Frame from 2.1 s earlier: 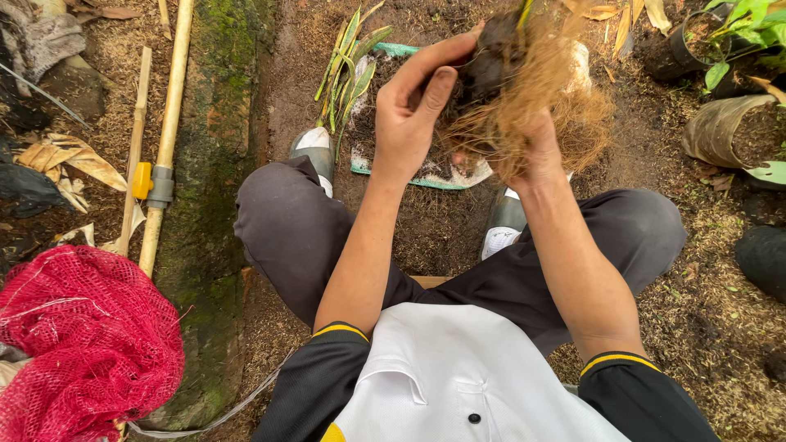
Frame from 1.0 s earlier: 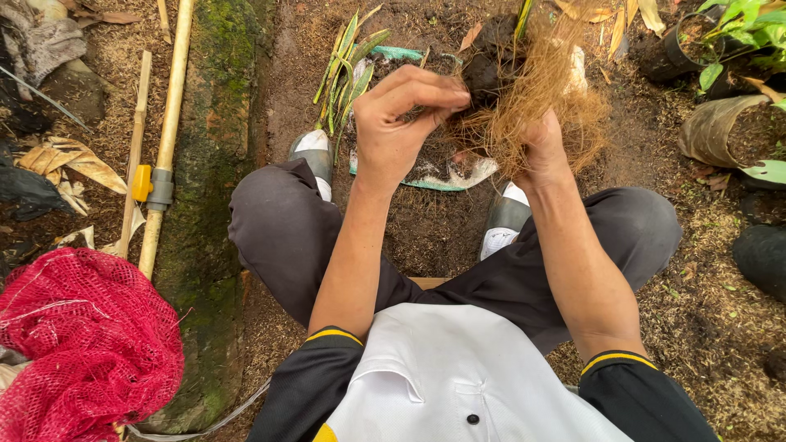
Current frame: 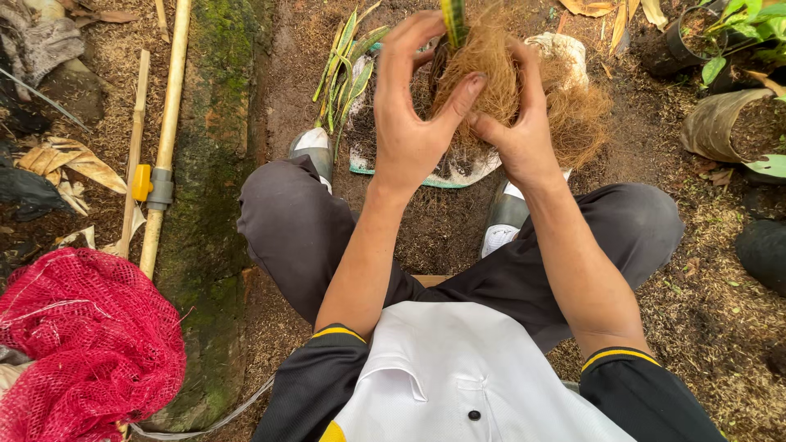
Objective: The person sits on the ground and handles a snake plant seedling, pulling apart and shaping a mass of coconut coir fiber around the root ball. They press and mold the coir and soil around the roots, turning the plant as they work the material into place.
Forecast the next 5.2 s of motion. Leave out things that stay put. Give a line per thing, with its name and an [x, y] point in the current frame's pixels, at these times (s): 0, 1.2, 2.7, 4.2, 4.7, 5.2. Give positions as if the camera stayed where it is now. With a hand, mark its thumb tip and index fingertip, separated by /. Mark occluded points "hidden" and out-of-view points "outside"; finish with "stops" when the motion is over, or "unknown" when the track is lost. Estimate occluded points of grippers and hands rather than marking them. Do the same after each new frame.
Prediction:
snake plant seedling with soil root ball: [459, 55] [453, 75] [390, 57] [447, 67] [446, 67] [433, 79]
wad of brown coconut coir: [481, 76] [481, 103] [427, 72] [473, 90] [474, 95] [463, 85]
left hand: [476, 87]/[441, 32] [434, 57]/[422, 46] [434, 77]/[434, 64] [461, 92]/[442, 45] [459, 79]/[435, 60] [455, 97]/[428, 31]
right hand: [468, 120]/[505, 42] [479, 148]/[501, 72] [439, 131]/[436, 93] [442, 141]/[457, 88] [436, 144]/[459, 89] [451, 130]/[488, 63]

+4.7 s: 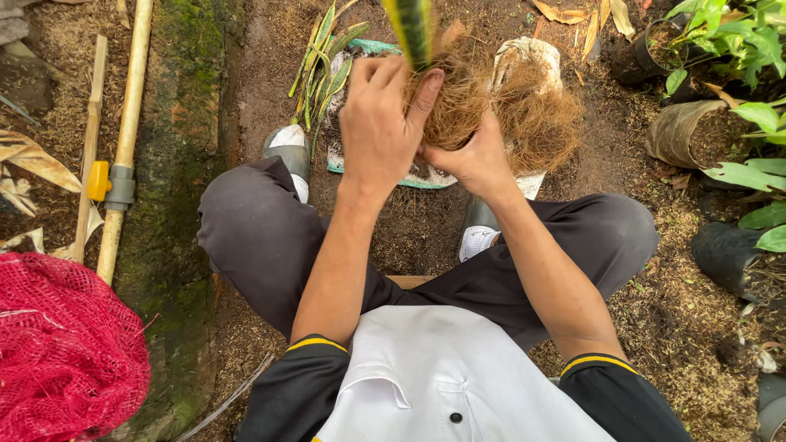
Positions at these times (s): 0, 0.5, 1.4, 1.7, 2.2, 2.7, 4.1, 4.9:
snake plant seedling with soil root ball: [427, 69] [414, 81] [405, 96] [408, 93] [408, 92] [397, 87] [415, 156] [409, 45]
wad of brown coconut coir: [454, 98] [444, 88] [442, 112] [447, 115] [446, 113] [439, 109] [469, 157] [412, 46]
left hand: [440, 82]/[416, 62] [437, 101]/[410, 32] [458, 119]/[446, 75] [420, 95]/[440, 67] [443, 105]/[433, 49] [399, 59]/[415, 38] [443, 103]/[437, 88] [418, 77]/[410, 47]
right hand: [416, 147]/[439, 91] [431, 132]/[468, 66] [422, 139]/[443, 95] [425, 134]/[451, 96] [425, 133]/[467, 81] [423, 140]/[482, 81] [492, 180]/[507, 63] [433, 111]/[434, 69]

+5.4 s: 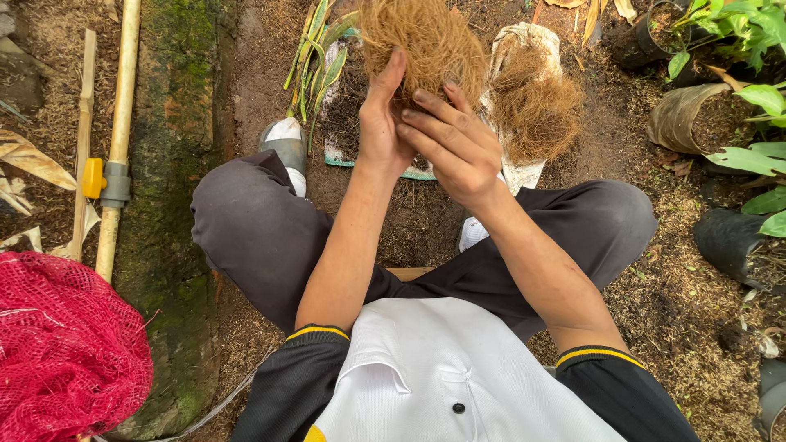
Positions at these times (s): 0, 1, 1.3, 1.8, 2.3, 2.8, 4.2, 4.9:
snake plant seedling with soil root ball: [411, 43] [386, 47] [386, 44] [358, 35] [362, 36] [363, 32] [342, 44] [369, 38]
wad of brown coconut coir: [424, 47] [407, 59] [404, 59] [383, 48] [379, 46] [400, 50] [386, 46] [415, 55]
left hand: [390, 59]/[416, 56] [395, 60]/[402, 38] [403, 63]/[390, 38] [368, 59]/[375, 39] [380, 63]/[388, 51] [375, 66]/[395, 40] [368, 62]/[387, 45] [431, 75]/[411, 41]
right hand: [419, 133]/[404, 123] [457, 82]/[466, 55] [440, 115]/[436, 106] [407, 137]/[394, 107] [402, 147]/[389, 116] [428, 107]/[445, 101] [441, 89]/[446, 79] [463, 89]/[469, 28]

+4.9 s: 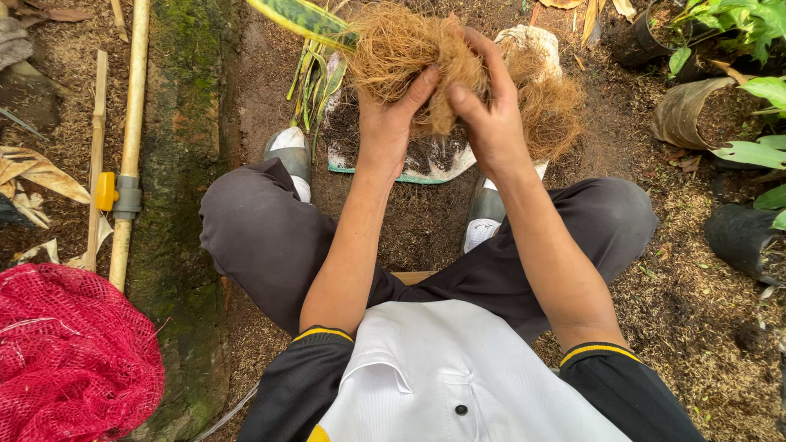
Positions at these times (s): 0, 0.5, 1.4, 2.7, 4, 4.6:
snake plant seedling with soil root ball: [366, 47] [361, 46] [354, 47] [353, 50] [349, 56] [402, 45]
wad of brown coconut coir: [411, 61] [402, 59] [391, 58] [400, 58] [387, 56] [426, 58]
left hand: [428, 81]/[409, 48] [420, 76]/[394, 47] [375, 71]/[400, 52] [394, 54]/[372, 39] [357, 60]/[369, 46] [425, 69]/[393, 30]
right hand: [458, 93]/[464, 33] [416, 111]/[450, 39] [464, 82]/[463, 68] [506, 52]/[512, 47] [427, 107]/[433, 99] [428, 117]/[473, 20]

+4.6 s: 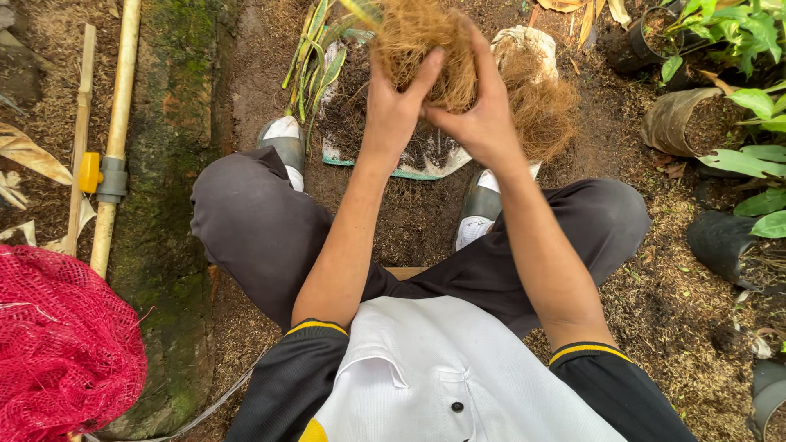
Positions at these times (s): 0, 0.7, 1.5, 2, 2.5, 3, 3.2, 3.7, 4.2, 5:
snake plant seedling with soil root ball: [403, 37] [462, 33] [449, 25] [440, 44] [420, 46] [412, 48] [411, 45] [434, 54] [456, 52] [426, 60]
wad of brown coconut coir: [426, 52] [469, 40] [460, 45] [468, 62] [453, 63] [449, 65] [446, 68] [445, 65] [466, 63] [439, 74]
left hand: [425, 62]/[394, 22] [437, 51]/[424, 7] [456, 62]/outside [464, 60]/[452, 29] [444, 47]/[439, 21] [436, 45]/[442, 25] [437, 44]/[436, 25] [395, 30]/outside [382, 34]/[401, 5] [383, 57]/[392, 28]
right hand: [426, 111]/[476, 15] [447, 85]/[492, 9] [471, 83]/[507, 32] [494, 87]/[515, 50] [488, 101]/[506, 33] [477, 101]/[501, 36] [471, 110]/[501, 41] [473, 72]/[477, 35] [509, 57]/[495, 36] [479, 69]/[499, 52]

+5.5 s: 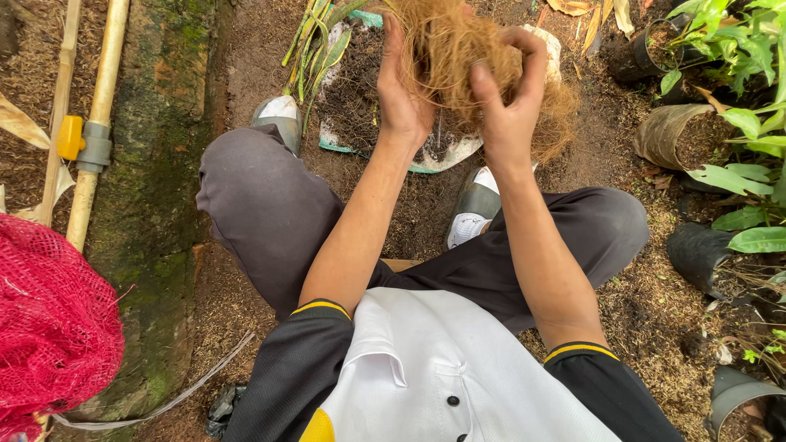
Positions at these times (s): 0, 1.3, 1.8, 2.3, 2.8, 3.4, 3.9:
snake plant seedling with soil root ball: [436, 43] [390, 118] [391, 113] [353, 119] [339, 121] [335, 120] [332, 116]
wad of brown coconut coir: [452, 55] [402, 138] [399, 134] [359, 136] [343, 136] stops
left hand: [389, 34]/[417, 4] [408, 104]/[377, 96] [393, 119]/[386, 102] [353, 124]/[349, 119] [346, 125]/[335, 121] [355, 130]/[331, 119] [383, 151]/[363, 127]
right hand: [474, 74]/[504, 41] [400, 137]/[411, 112] [397, 135]/[405, 111] [348, 128]/[358, 118] [340, 128]/[344, 118] [389, 129]/[385, 121] [380, 137]/[374, 124]

